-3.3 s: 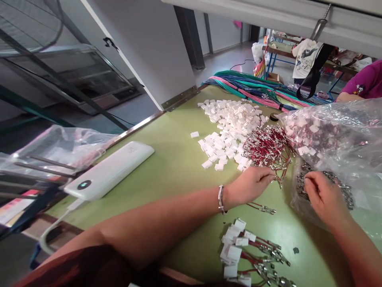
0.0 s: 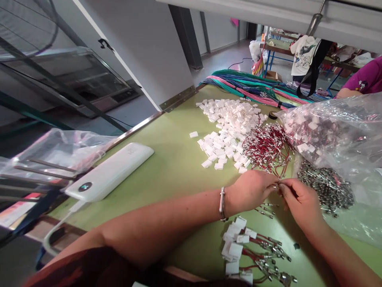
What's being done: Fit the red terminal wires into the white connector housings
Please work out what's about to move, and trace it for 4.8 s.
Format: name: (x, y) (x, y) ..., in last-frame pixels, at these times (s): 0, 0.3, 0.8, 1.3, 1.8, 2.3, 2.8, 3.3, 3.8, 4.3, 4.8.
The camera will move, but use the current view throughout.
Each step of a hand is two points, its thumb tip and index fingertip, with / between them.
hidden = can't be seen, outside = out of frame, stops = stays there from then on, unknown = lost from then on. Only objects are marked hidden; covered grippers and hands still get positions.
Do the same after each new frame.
red terminal wire: (276, 185) (276, 180) (275, 179) (275, 183) (260, 195) (255, 201) (255, 201) (255, 201) hidden hidden hidden
red terminal wire: hidden hidden hidden hidden hidden (266, 165) (268, 172) (274, 182) (274, 193) (273, 194) (268, 200)
left hand: (276, 185)/(277, 188) (275, 181)/(278, 186) (280, 183)/(279, 190) (276, 184)/(276, 192) (273, 173)/(274, 166) (269, 166)/(266, 175) (271, 172)/(272, 180) (274, 181)/(276, 189) (266, 192)/(267, 194) (265, 196)/(267, 198) (276, 194)/(261, 197)
right hand: (282, 185)/(276, 187) (288, 182)/(287, 187) (285, 183)/(281, 183) (284, 185)/(282, 188) (276, 194)/(270, 196) (309, 175)/(310, 177) (309, 176)/(310, 178) (284, 187)/(279, 187) (282, 194)/(277, 201) (279, 194)/(279, 205) (284, 180)/(284, 184)

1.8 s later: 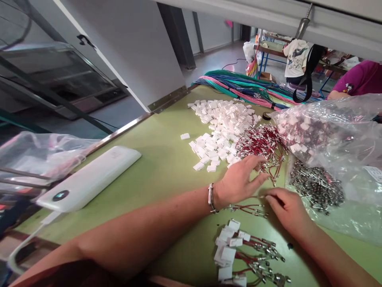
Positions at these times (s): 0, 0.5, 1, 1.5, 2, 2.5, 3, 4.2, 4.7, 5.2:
red terminal wire: (254, 197) (249, 203) (249, 203) (249, 203) hidden hidden hidden hidden hidden hidden
red terminal wire: hidden (260, 166) (262, 174) (268, 183) (268, 194) (268, 195) (263, 202) (250, 209) stops
left hand: (267, 174)/(268, 167) (263, 167)/(260, 177) (265, 173)/(266, 181) (269, 182)/(270, 190) (261, 193)/(262, 196) (259, 197)/(262, 199) (271, 195)/(255, 199) (268, 171)/(272, 176) (258, 158)/(260, 165) (263, 165)/(262, 174)
right hand: (270, 195)/(265, 197) (303, 174)/(304, 177) (303, 176)/(304, 177) (278, 188)/(273, 188) (277, 195)/(272, 202) (274, 195)/(274, 206) (279, 180)/(279, 185) (280, 178)/(277, 178) (304, 175)/(302, 175) (302, 175)/(301, 175)

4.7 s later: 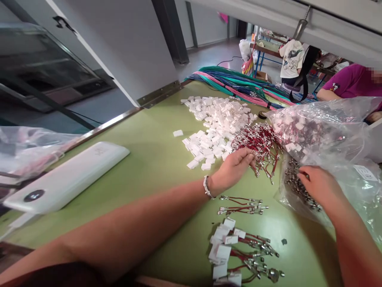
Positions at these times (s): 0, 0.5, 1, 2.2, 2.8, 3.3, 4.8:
red terminal wire: (251, 155) (254, 161) (263, 177) (259, 191) (256, 192) hidden hidden
red terminal wire: hidden hidden hidden hidden (259, 177) (264, 181) (259, 197)
left hand: (253, 156)/(255, 164) (258, 163)/(256, 173) (264, 179)/(261, 187) (264, 185)/(253, 193) (265, 178)/(252, 188) (265, 180)/(262, 190) (264, 193)/(252, 193)
right hand: (297, 173)/(295, 173) (295, 173)/(294, 174) (274, 184)/(266, 182) (288, 175)/(291, 180) (289, 173)/(289, 176) (275, 187)/(274, 193) (273, 180)/(276, 184)

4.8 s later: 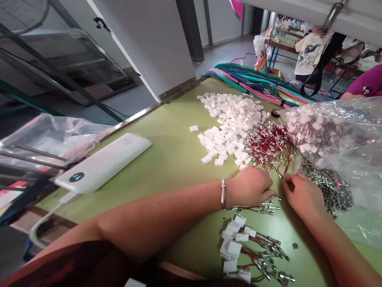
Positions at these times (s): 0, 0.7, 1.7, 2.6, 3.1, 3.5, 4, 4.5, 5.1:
red terminal wire: (272, 198) (262, 196) hidden hidden hidden hidden hidden hidden hidden
red terminal wire: hidden (268, 160) (277, 179) (264, 191) hidden hidden hidden hidden hidden
bunch of red terminal wires: (263, 206) (263, 206) (263, 206) (259, 202) (261, 190) (255, 183) (261, 184) stops
white connector housing: hidden hidden hidden hidden hidden hidden hidden (244, 172) (252, 186)
left hand: (275, 193)/(263, 192) (272, 157)/(270, 165) (279, 181)/(276, 187) (252, 215)/(265, 182) (251, 164)/(254, 162) (247, 169)/(249, 167) (239, 175)/(243, 176) (245, 176)/(246, 175) (258, 185)/(255, 183)
right hand: (285, 181)/(288, 186) (305, 179)/(305, 186) (284, 187)/(280, 186) (281, 191)/(277, 188) (272, 197)/(270, 197) (264, 187)/(268, 192) (268, 191)/(266, 193) (268, 192)/(268, 201) (263, 195)/(267, 208)

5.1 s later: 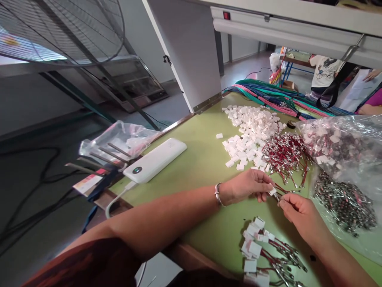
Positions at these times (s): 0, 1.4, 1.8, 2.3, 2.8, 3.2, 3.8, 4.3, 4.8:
white connector housing: (272, 191) (262, 215) stops
red terminal wire: (280, 200) (271, 224) stops
white connector housing: hidden hidden (258, 168) (265, 177) (270, 187) (271, 187) (272, 200) (267, 205) (267, 204)
red terminal wire: hidden hidden hidden (277, 195) (278, 196) (279, 195) (277, 206) (275, 215) (275, 222)
left hand: (277, 190)/(273, 188) (262, 175)/(259, 172) (255, 172)/(255, 170) (268, 173)/(266, 174) (275, 185)/(273, 184) (276, 186)/(272, 184) (280, 202)/(273, 199) (246, 173)/(245, 169) (249, 178)/(252, 174)
right hand: (280, 200)/(284, 213) (270, 217)/(273, 229) (276, 194)/(275, 196) (286, 192)/(285, 195) (282, 199)/(280, 203) (285, 198)/(284, 205) (280, 207)/(278, 215) (270, 213)/(268, 222) (280, 195)/(280, 198)

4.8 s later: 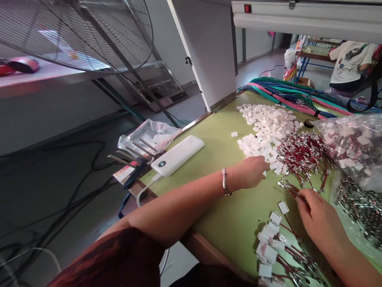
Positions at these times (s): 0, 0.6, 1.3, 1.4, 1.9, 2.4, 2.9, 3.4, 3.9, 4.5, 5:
white connector housing: (265, 171) (283, 185) (285, 189) (286, 186) (282, 177) (282, 180) (287, 191) (283, 198) (284, 198) (284, 202) (281, 215)
red terminal wire: (296, 195) (292, 203) (292, 205) (292, 204) (298, 198) (300, 196) (297, 197) (296, 200) (293, 205) (293, 207) (289, 219)
left hand: (264, 177)/(267, 174) (289, 186)/(289, 183) (292, 186)/(290, 188) (291, 187)/(292, 186) (285, 178)/(283, 175) (286, 184)/(291, 178) (292, 192)/(287, 194) (293, 199)/(283, 200) (295, 196)/(278, 200) (289, 199)/(283, 204) (290, 218)/(279, 218)
right hand: (297, 198)/(296, 201) (296, 205)/(300, 217) (293, 205)/(302, 223) (294, 204)/(300, 220) (302, 202)/(303, 212) (305, 199)/(304, 207) (304, 202)/(299, 209) (301, 205)/(297, 214) (297, 208)/(294, 218) (296, 209)/(298, 224) (290, 220)/(295, 237)

